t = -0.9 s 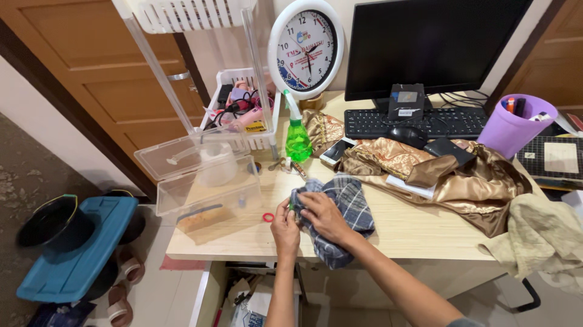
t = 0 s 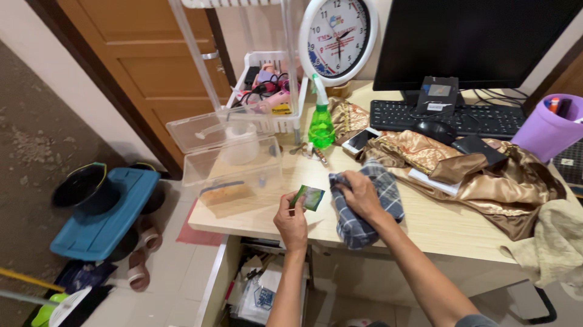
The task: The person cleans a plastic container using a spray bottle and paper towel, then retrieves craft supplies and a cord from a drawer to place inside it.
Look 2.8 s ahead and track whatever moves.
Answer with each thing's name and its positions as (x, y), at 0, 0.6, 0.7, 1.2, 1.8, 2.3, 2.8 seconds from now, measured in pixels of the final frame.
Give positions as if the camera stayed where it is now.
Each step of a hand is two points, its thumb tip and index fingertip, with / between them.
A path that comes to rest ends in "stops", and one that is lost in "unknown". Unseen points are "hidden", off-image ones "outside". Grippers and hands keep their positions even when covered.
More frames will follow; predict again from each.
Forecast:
small green packet: (308, 197) (266, 248) (260, 255) (257, 272) (265, 294) stops
left hand: (302, 196)/(300, 193) (247, 240)/(253, 240) (242, 247)/(249, 248) (209, 270)/(222, 266) (216, 268)/(228, 264) (252, 236)/(258, 232) (244, 220)/(251, 217)
right hand: (338, 185)/(339, 176) (276, 237)/(275, 231) (269, 249)/(270, 242) (267, 265)/(264, 257) (270, 264)/(264, 259) (290, 202)/(288, 198) (274, 238)/(273, 236)

